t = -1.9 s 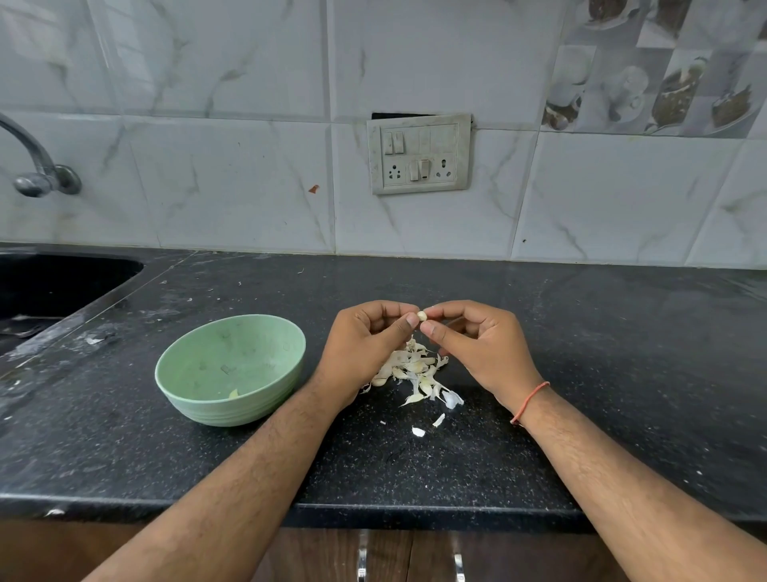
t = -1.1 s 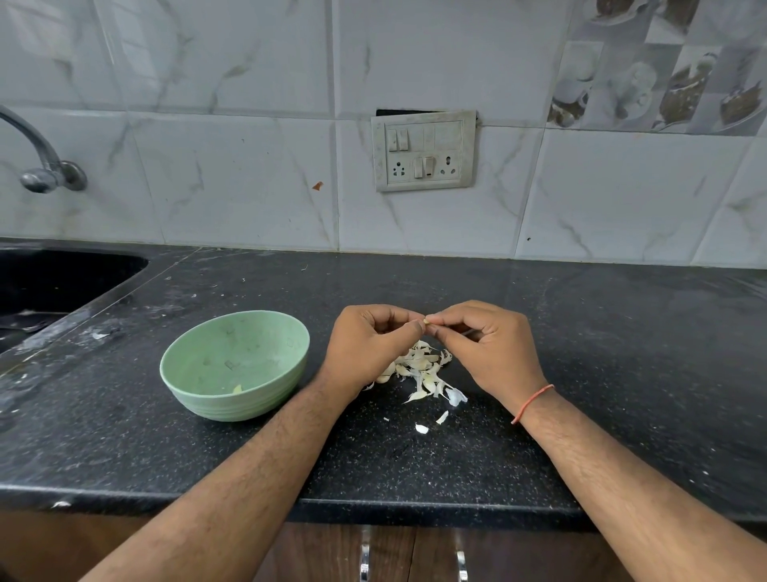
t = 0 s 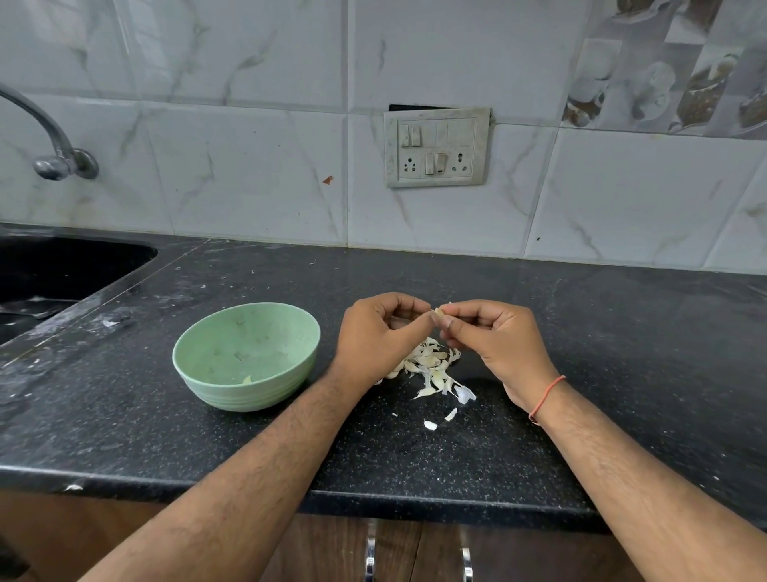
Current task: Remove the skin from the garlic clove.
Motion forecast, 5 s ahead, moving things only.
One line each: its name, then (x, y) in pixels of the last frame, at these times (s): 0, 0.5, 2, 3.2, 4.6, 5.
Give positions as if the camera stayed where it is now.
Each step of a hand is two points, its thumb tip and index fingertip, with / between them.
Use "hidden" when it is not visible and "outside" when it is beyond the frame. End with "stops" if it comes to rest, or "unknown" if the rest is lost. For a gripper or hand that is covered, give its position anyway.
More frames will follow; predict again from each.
left hand: (434, 314)/(429, 312) (429, 319)/(427, 326) (418, 301)/(428, 329) (432, 323)/(435, 319) (428, 326)/(429, 333) (428, 317)/(427, 331)

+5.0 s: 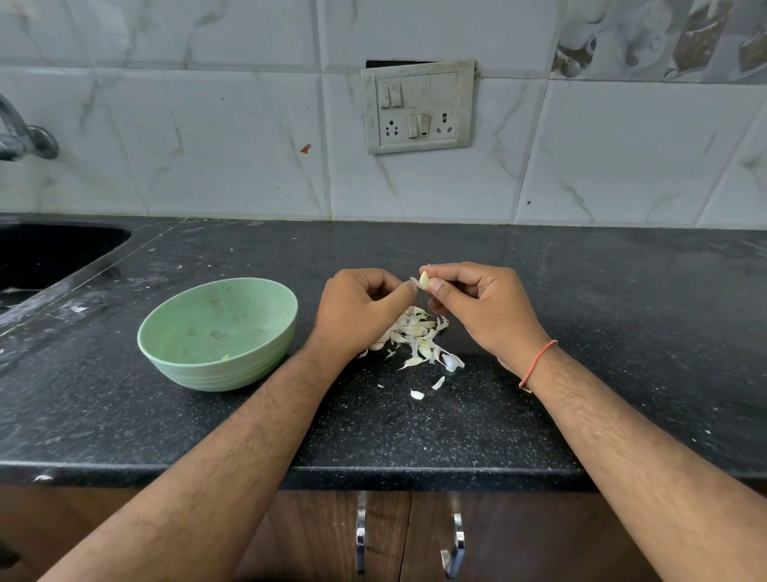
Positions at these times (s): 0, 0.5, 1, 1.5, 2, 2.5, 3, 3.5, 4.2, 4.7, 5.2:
small garlic clove: (424, 281) (426, 277) (421, 276) (423, 279) (421, 276) (421, 281) (423, 280) (415, 284) (418, 279) (393, 246) hidden
left hand: (412, 286)/(411, 300) (411, 287)/(412, 278) (420, 284)/(417, 271) (421, 284)/(413, 273) (417, 281)/(412, 279) (415, 286)/(411, 290) (376, 273)/(387, 282) (395, 262)/(426, 290) (415, 285)/(417, 273) (387, 243)/(388, 240) (242, 293)/(244, 293)
right hand: (436, 286)/(426, 272) (439, 283)/(428, 270) (433, 286)/(428, 276) (431, 284)/(431, 279) (426, 290)/(423, 268) (427, 292)/(426, 278) (430, 286)/(427, 276) (423, 289)/(416, 280) (430, 285)/(425, 278) (404, 255)/(400, 249) (273, 295)/(270, 293)

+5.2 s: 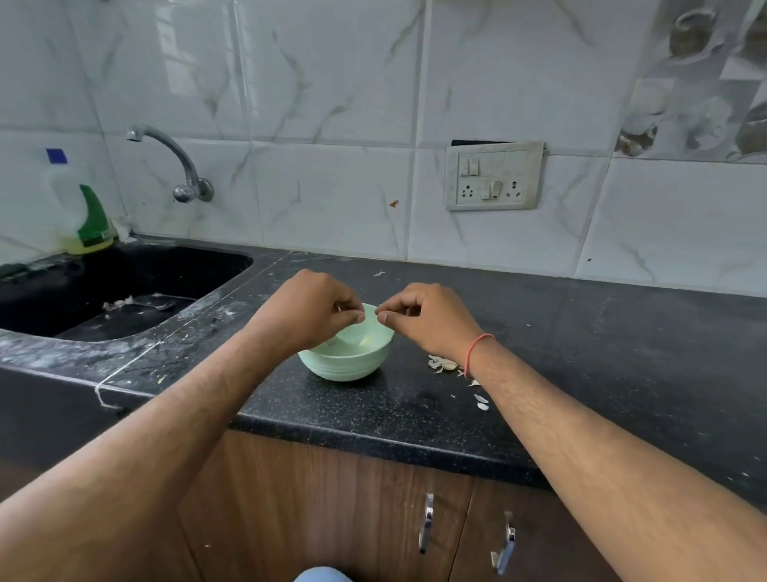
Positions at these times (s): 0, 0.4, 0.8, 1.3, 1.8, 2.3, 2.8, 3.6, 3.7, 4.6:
slender garlic clove: hidden hidden hidden (494, 328) (494, 319) hidden hidden (479, 322) (480, 323) (481, 316)
left hand: (360, 312)/(360, 313) (458, 306)/(465, 306) (476, 319)/(487, 323) (487, 323)/(494, 323) (488, 321)/(491, 323) (478, 320)/(481, 322) (475, 320)/(480, 316) (475, 324)/(475, 309) stops
right hand: (381, 316)/(378, 314) (473, 351)/(469, 348) (474, 380)/(473, 372) (500, 332)/(499, 332) (500, 328)/(496, 318) (512, 350)/(512, 351) (525, 351)/(524, 353) (484, 325)/(484, 325) (483, 326)/(484, 328) (486, 320)/(484, 318)

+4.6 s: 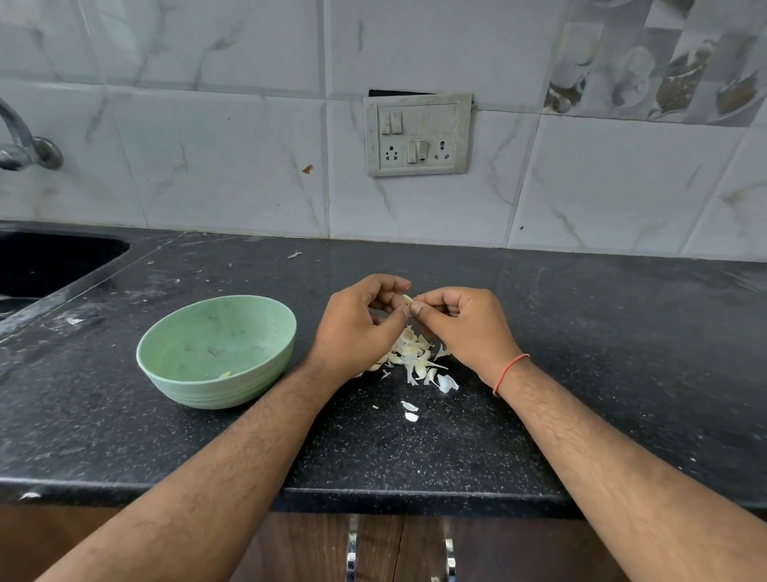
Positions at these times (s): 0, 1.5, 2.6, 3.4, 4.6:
left hand: (403, 310)/(405, 287) (404, 297)/(408, 300) (407, 298)/(407, 303) (402, 301)/(405, 305) (404, 307)/(404, 309)

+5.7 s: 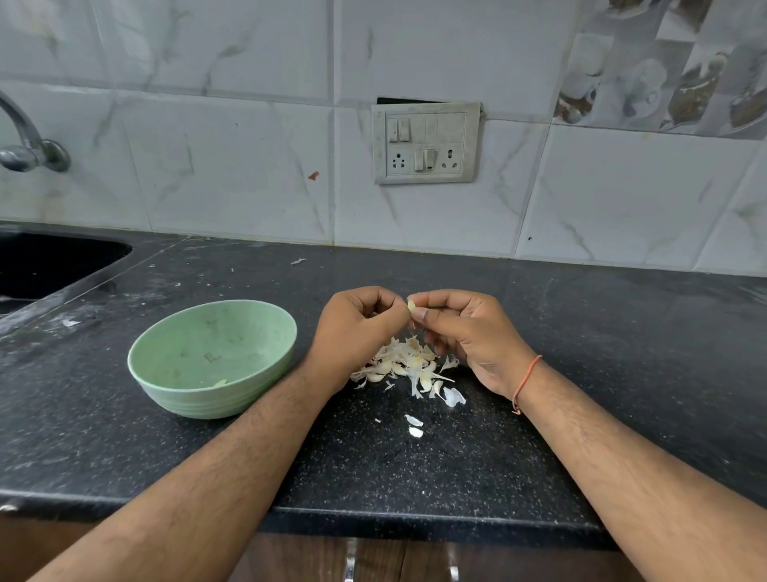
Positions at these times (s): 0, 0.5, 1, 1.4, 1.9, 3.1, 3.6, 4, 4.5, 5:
slender garlic clove: (411, 306) (418, 303) (422, 291) (419, 301) (425, 299) (413, 304) (417, 303) (414, 303) stops
left hand: (406, 313)/(409, 317) (411, 316)/(409, 323) (415, 304)/(416, 304) (416, 308)/(416, 310) (415, 312)/(419, 308) (402, 305)/(406, 312) (414, 318)/(406, 310) (405, 303)/(408, 297) stops
right hand: (416, 317)/(412, 308) (423, 309)/(418, 306) (426, 299)/(424, 292) (423, 299)/(422, 300) (429, 299)/(422, 299) (420, 306)/(415, 312) (427, 312)/(421, 304) (418, 316)/(416, 302) stops

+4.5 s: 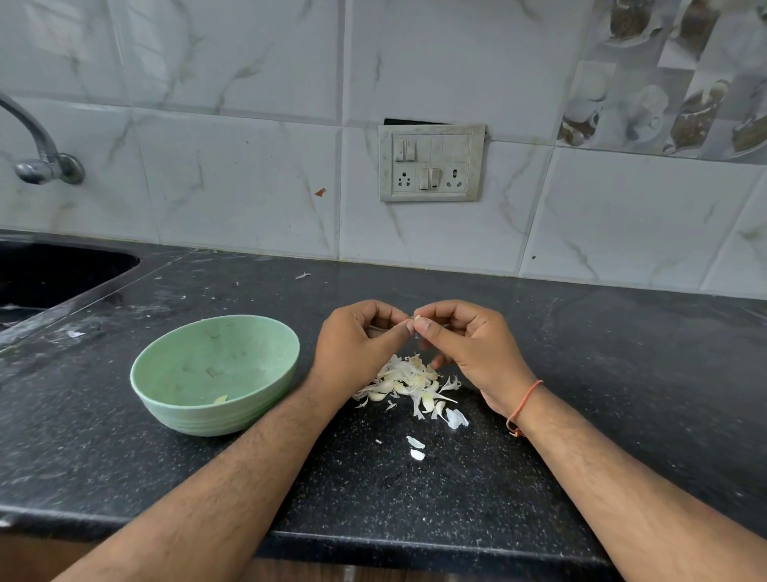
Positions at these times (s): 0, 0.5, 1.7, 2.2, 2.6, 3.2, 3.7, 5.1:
left hand: (413, 323)/(407, 323) (406, 322)/(410, 321) (402, 334)/(408, 330) (407, 327)/(410, 329) (404, 329)/(407, 334) (404, 329)/(409, 334) (408, 322)/(404, 340) (408, 322)/(414, 322)

